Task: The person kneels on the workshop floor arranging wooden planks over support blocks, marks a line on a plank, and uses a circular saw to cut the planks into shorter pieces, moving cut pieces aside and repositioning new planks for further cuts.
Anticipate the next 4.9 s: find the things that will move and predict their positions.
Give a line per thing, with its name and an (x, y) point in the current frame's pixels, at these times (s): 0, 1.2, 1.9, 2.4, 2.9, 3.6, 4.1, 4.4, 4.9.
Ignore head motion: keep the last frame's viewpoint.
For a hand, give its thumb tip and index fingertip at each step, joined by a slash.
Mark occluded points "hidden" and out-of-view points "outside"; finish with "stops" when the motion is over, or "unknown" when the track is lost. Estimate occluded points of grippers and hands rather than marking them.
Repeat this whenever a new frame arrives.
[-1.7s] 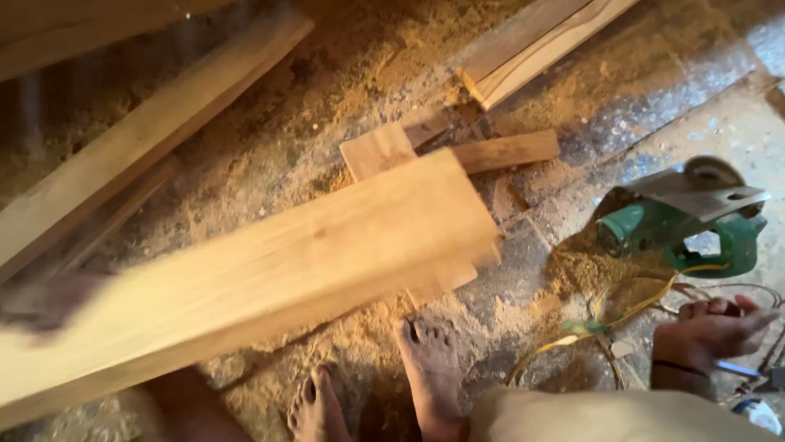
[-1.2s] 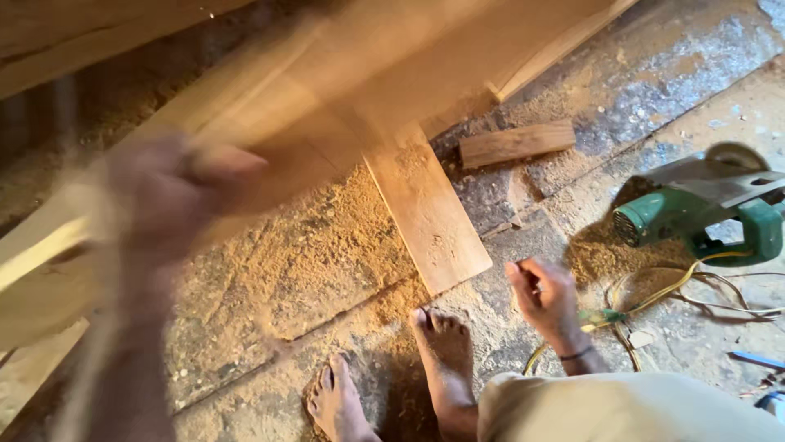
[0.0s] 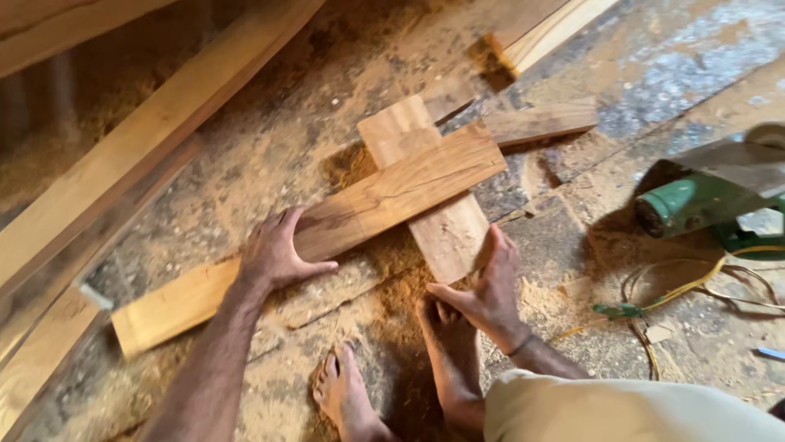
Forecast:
wooden plank with red marks: (313, 236) (340, 186) (319, 187) (312, 189) (302, 189) (306, 186) (305, 187) (304, 186) (298, 186)
green circular saw: (721, 194) (721, 194) (728, 167) (505, 185) (483, 191) (478, 186) (475, 173) (474, 164) (472, 145)
wide wooden support block: (427, 190) (383, 175) stops
left hand: (336, 272)/(304, 202) (397, 215)/(368, 137) (404, 149)/(391, 134) (406, 144)/(388, 123) (411, 143)/(395, 124) (414, 139)/(397, 120) (415, 141)/(398, 121) (412, 143)/(399, 120) (403, 162)/(397, 127)
right hand: (433, 291)/(493, 225) outside/(776, 232) outside (561, 151)/(572, 141) (534, 152)/(539, 147) (528, 159)/(538, 151) (516, 151)/(528, 151) (508, 143)/(518, 142) (501, 124)/(506, 122)

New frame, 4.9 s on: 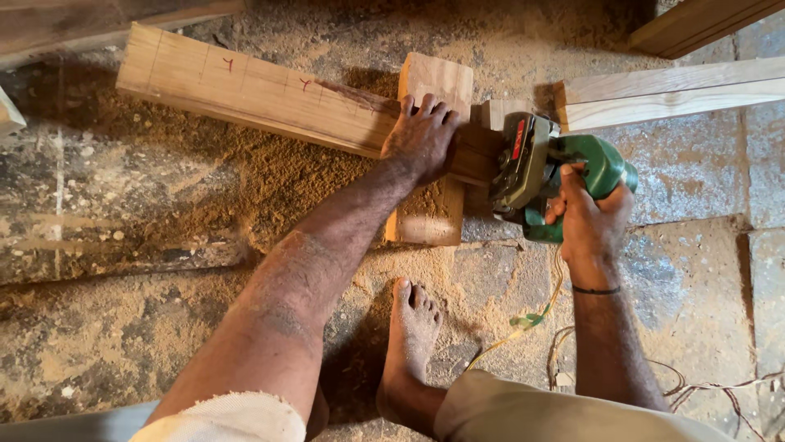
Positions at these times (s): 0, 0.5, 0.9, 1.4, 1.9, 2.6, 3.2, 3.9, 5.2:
wooden plank with red marks: (331, 115) (323, 108) (304, 171) (311, 173) (326, 174) (317, 172) (319, 174) (320, 171) (557, 11)
green circular saw: (558, 176) (642, 174) (653, 278) (645, 288) stops
narrow wood scrap: hidden hidden (567, 172) (567, 172) (538, 162) (545, 208) hidden hidden hidden
rectangular brown wood offcut: hidden (527, 188) (527, 188) (527, 188) (521, 188) (522, 223) outside hidden hidden
left hand: (441, 151)/(451, 117) (453, 142)/(450, 119) (423, 146)/(411, 127) (417, 149)/(405, 131) (415, 151)/(409, 128) (418, 150)/(406, 125) (421, 150)/(411, 126) (430, 204)/(424, 131) (444, 41)/outside
right hand: (565, 170)/(568, 170) (660, 189)/(663, 193) (689, 307)/(680, 315) (675, 347)/(672, 357) (537, 216)/(544, 170) (517, 245)/(544, 230) (579, 63)/(585, 44) (520, 114)/(562, 79) (470, 235)/(482, 217)

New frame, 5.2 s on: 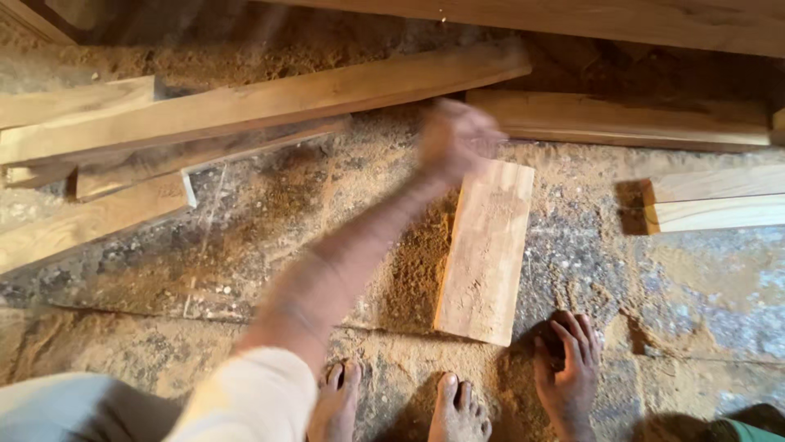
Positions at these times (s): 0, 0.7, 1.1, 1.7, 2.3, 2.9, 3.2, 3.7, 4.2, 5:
green circular saw: (754, 427) (754, 427) (754, 427) (754, 427) (754, 427) outside outside (779, 398) (668, 341) (648, 321)
long plank with dark knot: (264, 104) (321, 122) (362, 221) (439, 236) (422, 234) (405, 219) (416, 219) (417, 209) (357, 203) (338, 197)
left hand: (507, 150)/(494, 114) (353, 154)/(357, 89) (446, 298)/(470, 209) (424, 207)/(419, 149) (371, 258)/(406, 197) (455, 254)/(452, 188) (486, 228)/(467, 199) (477, 210)/(468, 196) (480, 206)/(469, 186) (481, 205)/(470, 185)
right hand: (541, 341)/(556, 324) (535, 396)/(561, 354) (530, 379)/(569, 346) (541, 383)/(574, 369) (590, 420)/(604, 410) outside outside outside (699, 326)/(709, 327) (673, 306)/(685, 301)

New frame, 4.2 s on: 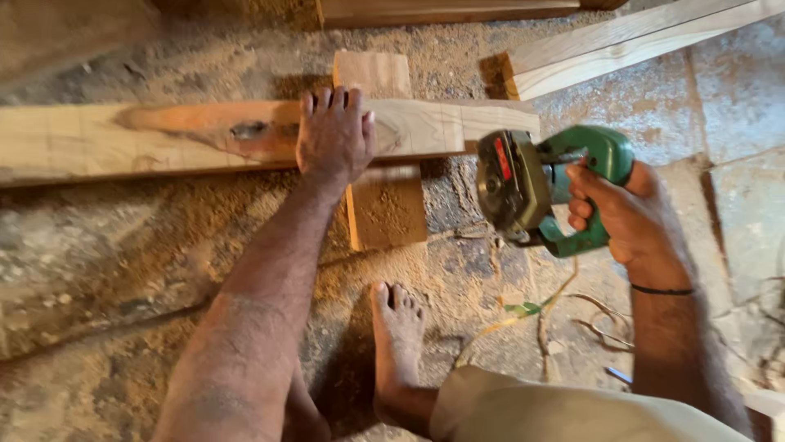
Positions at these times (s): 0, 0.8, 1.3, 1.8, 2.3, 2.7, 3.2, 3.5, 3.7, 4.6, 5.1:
green circular saw: (552, 190) (540, 178) (539, 168) (535, 153) (531, 139) (527, 127) (521, 115) (520, 109) (520, 103) (568, 185) (567, 201)
long plank with dark knot: (245, 138) (228, 133) (226, 136) (226, 136) (227, 138) (228, 136) (225, 137) (222, 139) (220, 137) (184, 143) (211, 136)
left hand: (372, 114)/(354, 95) (372, 113)/(354, 93) (375, 119)/(357, 96) (374, 120)/(356, 99) (373, 120)/(356, 95) (374, 119)/(356, 95) (373, 117)/(354, 95) (372, 118)/(350, 96) (370, 122)/(348, 93) (368, 128)/(354, 107) (116, 196)/(158, 183)
right hand: (570, 172)/(575, 171) (550, 163)/(556, 156) (543, 158)/(551, 157) (539, 148)/(552, 150) (536, 135)/(548, 138) (533, 121)/(546, 125) (527, 107)/(537, 112) (522, 99)/(533, 101) (519, 91)/(528, 94) (614, 193)/(612, 208) unknown

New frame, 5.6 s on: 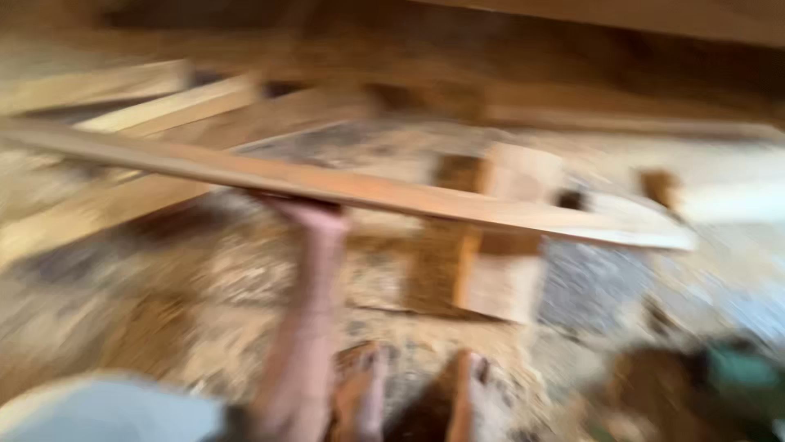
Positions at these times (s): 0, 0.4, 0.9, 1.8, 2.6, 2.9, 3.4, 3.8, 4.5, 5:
green circular saw: (746, 374) outside outside outside outside outside outside (761, 384) (636, 324) (637, 316)
long plank with dark knot: (307, 184) (252, 137) (407, 202) (412, 225) (477, 214) (489, 211) (473, 208) (485, 220) (471, 220) (474, 218)
left hand: (277, 191)/(284, 188) (360, 368)/(362, 344) (427, 213)/(399, 199) (378, 260)/(370, 193) (478, 254)/(466, 180) (479, 247)/(471, 172) (446, 242)/(473, 175) (441, 238)/(468, 185) (463, 236)/(481, 185) (458, 240)/(481, 184)
right hand: outside/(739, 433) outside outside (445, 314)/(524, 273) outside outside outside outside (715, 335)/(721, 332) (713, 321)/(724, 319)

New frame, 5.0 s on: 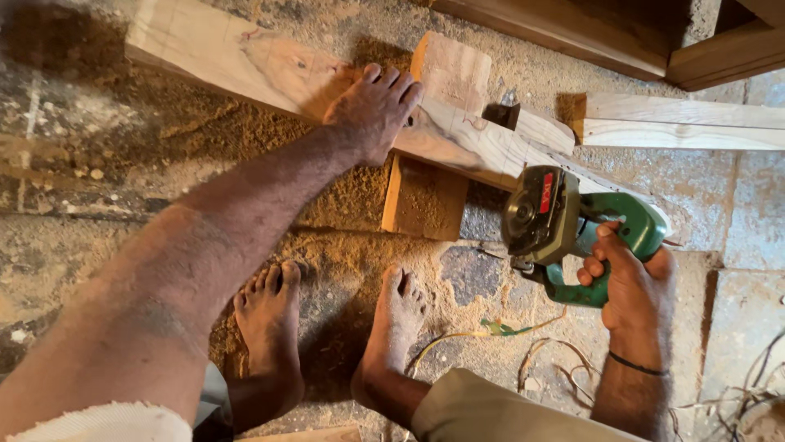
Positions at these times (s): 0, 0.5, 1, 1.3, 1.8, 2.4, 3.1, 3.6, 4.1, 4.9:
green circular saw: (579, 233) (573, 224) (574, 205) (573, 194) (581, 175) (587, 164) (628, 245) (600, 339) (611, 334) (611, 334)
long plank with dark knot: (399, 120) (389, 114) (385, 115) (385, 114) (382, 111) (334, 87) (303, 129) (304, 133) stops
short pale wood offcut: (545, 131) (545, 131) (545, 131) (545, 131) (545, 131) (545, 131) (545, 131) (545, 131) (545, 131) (514, 201)
long pointed pale offcut: hidden hidden hidden hidden hidden hidden (547, 189) (547, 189) (547, 198) (531, 225)
left hand: (378, 144)/(411, 80) (383, 147)/(415, 80) (383, 145)/(417, 77) (380, 142)/(413, 77) (376, 134)/(410, 76) (384, 113)/(410, 73) (346, 207)/(365, 119) (343, 190)/(359, 115) (488, 199)/(508, 132) (501, 222)/(476, 186)
right hand: (600, 233)/(607, 231) (596, 226)/(607, 228) (594, 207)/(603, 212) (593, 192)/(600, 197) (594, 169)/(602, 173) (595, 158)/(602, 160) (654, 271)/(645, 285) (584, 367)/(573, 362) (491, 222)/(532, 214) (507, 254)/(530, 268)

